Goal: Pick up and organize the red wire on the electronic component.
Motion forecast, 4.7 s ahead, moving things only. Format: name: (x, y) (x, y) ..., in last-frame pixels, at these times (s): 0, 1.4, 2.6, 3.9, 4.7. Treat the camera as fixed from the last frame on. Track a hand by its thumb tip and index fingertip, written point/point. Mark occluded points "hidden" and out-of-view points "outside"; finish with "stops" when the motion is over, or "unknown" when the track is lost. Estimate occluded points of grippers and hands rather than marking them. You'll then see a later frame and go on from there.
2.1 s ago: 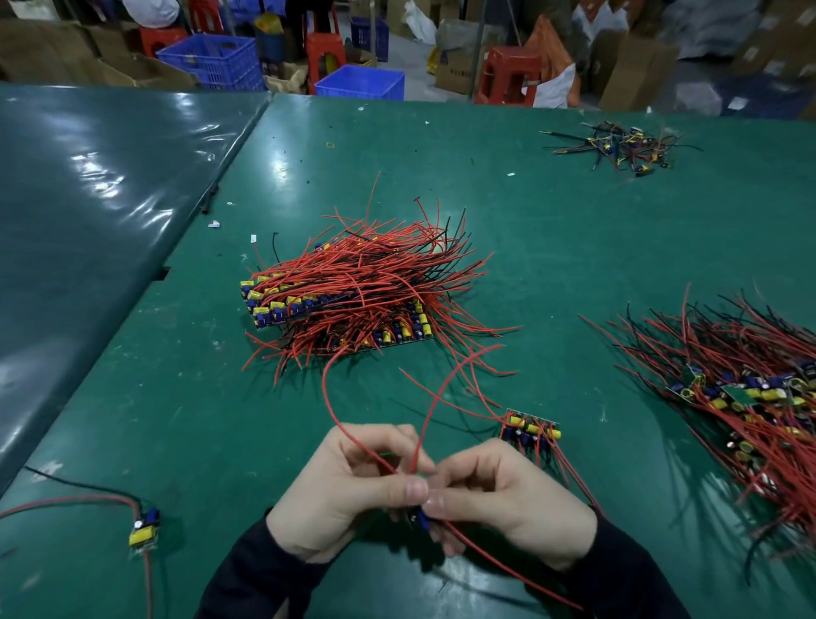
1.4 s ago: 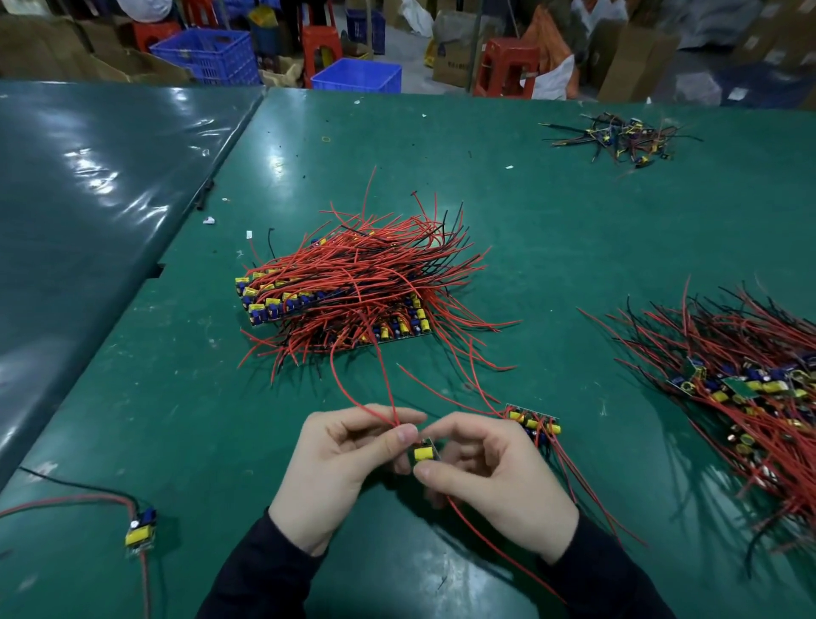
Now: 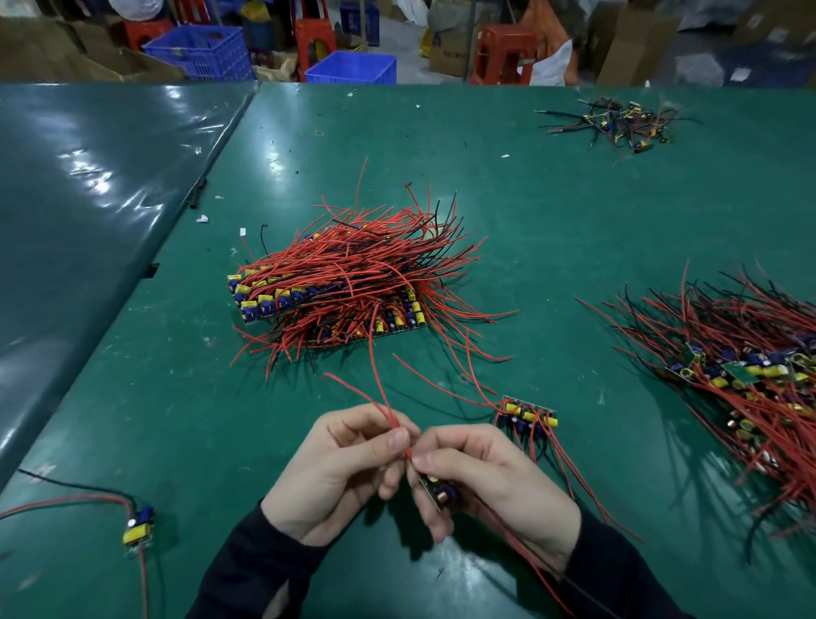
small circuit board with red and black wires: (437, 489) (424, 525) (423, 538) (424, 526) (418, 447)
left hand: (415, 456)/(415, 443) (369, 397)/(375, 396) (352, 396)/(356, 378) (320, 375)/(327, 386) (297, 349)/(357, 352)
right hand: (412, 457)/(411, 484) (392, 493)/(400, 521) (387, 506)/(396, 535) (393, 497)/(400, 521) (422, 431)/(417, 431)

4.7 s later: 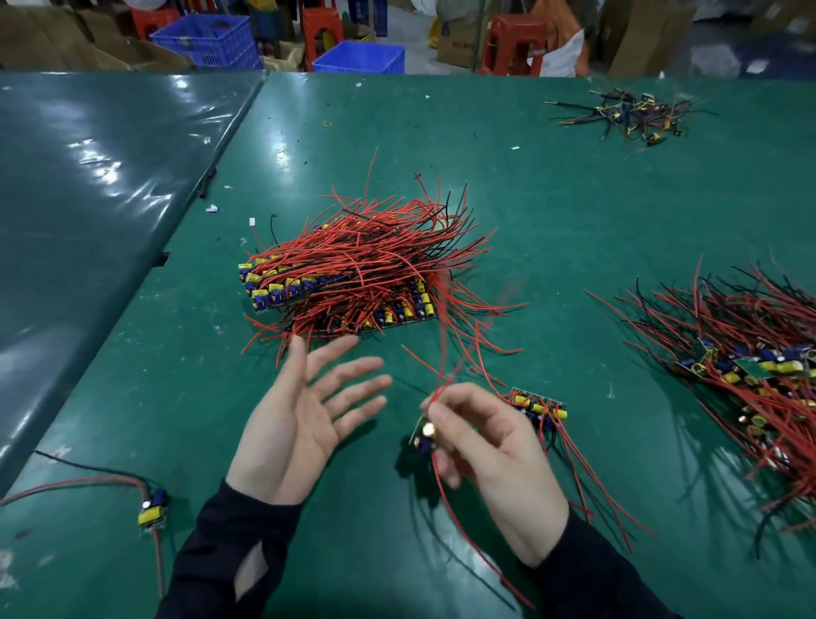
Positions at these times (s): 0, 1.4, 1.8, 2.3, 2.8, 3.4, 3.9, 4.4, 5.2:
small circuit board with red and black wires: (426, 435) (410, 419) (422, 429) (421, 436) (434, 475) (440, 466) (425, 485) (428, 489) (424, 502)
left hand: (306, 337)/(365, 341) (406, 401)/(413, 393) (418, 414)/(416, 407) (412, 409)/(411, 401) (426, 438)/(426, 407) (411, 405)/(412, 401) (386, 394)/(394, 404) (360, 368)/(379, 389) (335, 366)/(303, 424)
right hand: (430, 419)/(426, 419) (418, 419)/(425, 413) (404, 432)/(408, 436) (409, 444)/(404, 446) (412, 437)/(406, 470) (411, 433)/(420, 479) (398, 450)/(409, 494) (398, 461)/(413, 500) (394, 476)/(412, 512)

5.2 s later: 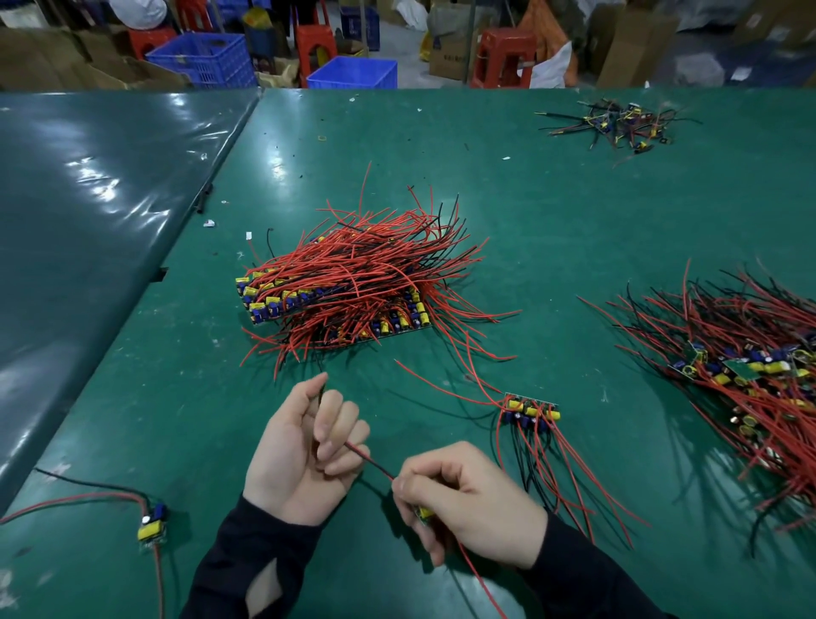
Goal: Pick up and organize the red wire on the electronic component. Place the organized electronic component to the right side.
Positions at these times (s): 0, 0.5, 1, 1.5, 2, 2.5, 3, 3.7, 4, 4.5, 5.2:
small circuit board with red and black wires: (423, 510) (434, 478) (432, 482) (426, 489) (509, 390) (653, 325) (767, 362) hidden hidden hidden hidden
small circuit board with red and black wires: (513, 408) (513, 408) (513, 408) (513, 408) (513, 408) (513, 408) (513, 408) (419, 415) (414, 424) (427, 444) (390, 408)
strip of joined wired circuit boards: (537, 413) (537, 413) (537, 413) (537, 413) (537, 413) (537, 413) (537, 413) (443, 416) (442, 425) (449, 442) (483, 404)
left hand: (334, 378)/(303, 435) (405, 431)/(424, 410) (399, 412)/(418, 417) (357, 383)/(381, 395) (404, 401)/(430, 391) (487, 467)/(506, 464) (463, 439)/(478, 460) (435, 430)/(422, 409) (431, 427)/(424, 424) (426, 438)/(433, 442) (394, 410)/(404, 385)
right hand: (393, 485)/(411, 520) (409, 443)/(415, 484) (408, 450)/(417, 491) (399, 457)/(400, 484) (466, 408)/(472, 378) (642, 358)/(599, 347) (769, 362)/(788, 376) (427, 431)/(434, 426) (430, 445)/(436, 434) (433, 452)/(438, 456) (477, 421)/(479, 417)

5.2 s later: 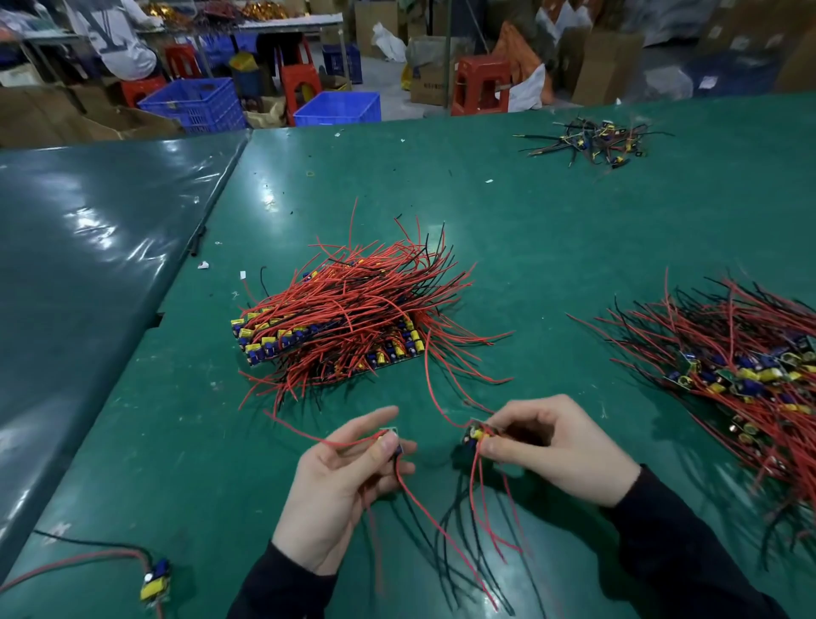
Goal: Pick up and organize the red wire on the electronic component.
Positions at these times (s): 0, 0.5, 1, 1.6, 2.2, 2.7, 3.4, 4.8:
small circuit board with red and black wires: (390, 443) (414, 452) (428, 474) (452, 431) (425, 467) (427, 463) (429, 468) (450, 507)
strip of joined wired circuit boards: (482, 434) (483, 425) (484, 417) stops
left hand: (394, 445)/(403, 418) (430, 478)/(417, 459) (427, 479)/(415, 466) (417, 475)/(439, 432) (419, 443)/(424, 441) (423, 427)/(422, 448) (414, 424)/(423, 436) (412, 454)/(418, 458)
right hand: (478, 450)/(479, 446) (450, 447)/(447, 421) (433, 460)/(431, 442) (444, 451)/(430, 436) (414, 477)/(404, 481) (415, 468)/(407, 480) (418, 451)/(413, 480) (414, 468)/(418, 497)

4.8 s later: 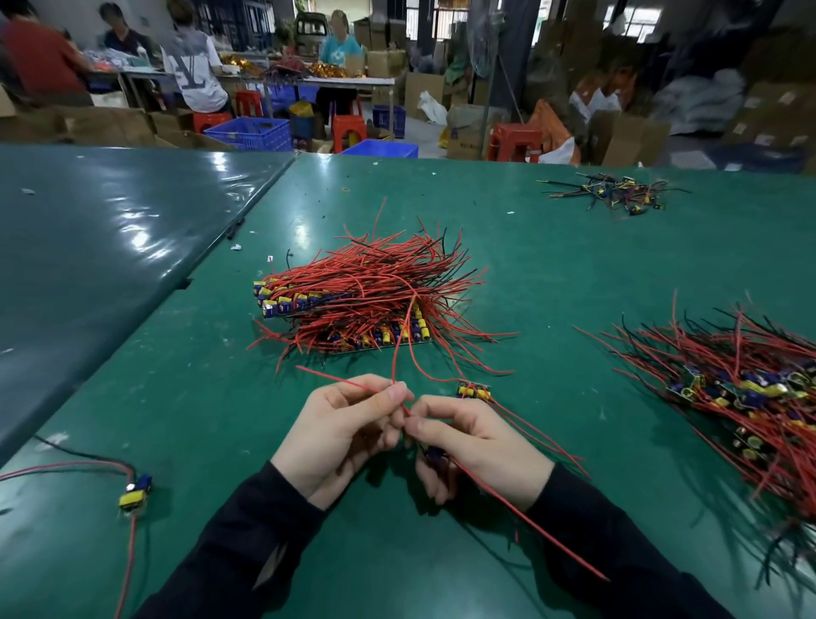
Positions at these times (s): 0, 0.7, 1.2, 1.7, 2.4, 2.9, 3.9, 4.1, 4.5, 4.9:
small circuit board with red and black wires: (435, 454) (432, 450) (419, 434) (418, 431) (435, 462) (430, 476) (429, 492) (431, 494) (425, 495) (419, 508)
left hand: (405, 397)/(410, 404) (411, 403)/(411, 397) (401, 396)/(398, 389) (417, 411)/(420, 406) (405, 406)/(403, 391) (392, 394)/(379, 396) (382, 390)/(393, 372) (374, 366)/(380, 353) (370, 368)/(383, 360) (358, 367)/(364, 354)
right hand: (405, 420)/(405, 444) (407, 420)/(406, 441) (398, 449)/(397, 435) (397, 447)/(403, 443) (399, 432)/(403, 458) (396, 434)/(385, 459) (394, 453)/(392, 479) (392, 452)/(391, 480) (386, 454)/(389, 484) (382, 465)/(387, 496)

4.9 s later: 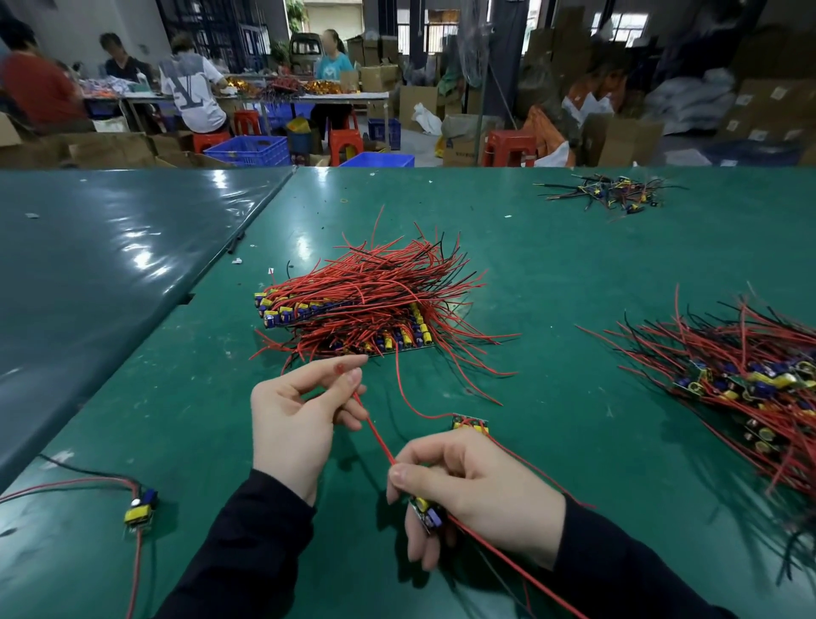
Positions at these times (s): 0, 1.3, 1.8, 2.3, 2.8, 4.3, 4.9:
small circuit board with red and black wires: (426, 513) (434, 507) (441, 485) (449, 391) (447, 400) (515, 363) (546, 359)
left hand: (360, 373)/(365, 360) (393, 398)/(393, 377) (325, 348)/(350, 346) (445, 419)/(439, 418) (450, 434)/(450, 451) (427, 430)/(426, 446) (412, 426)/(414, 442)
right hand: (387, 471)/(393, 501) (395, 463)/(391, 493) (401, 440)/(389, 464) (448, 378)/(443, 379) (450, 383)/(439, 384) (522, 349)/(512, 350) (555, 343)/(537, 341)

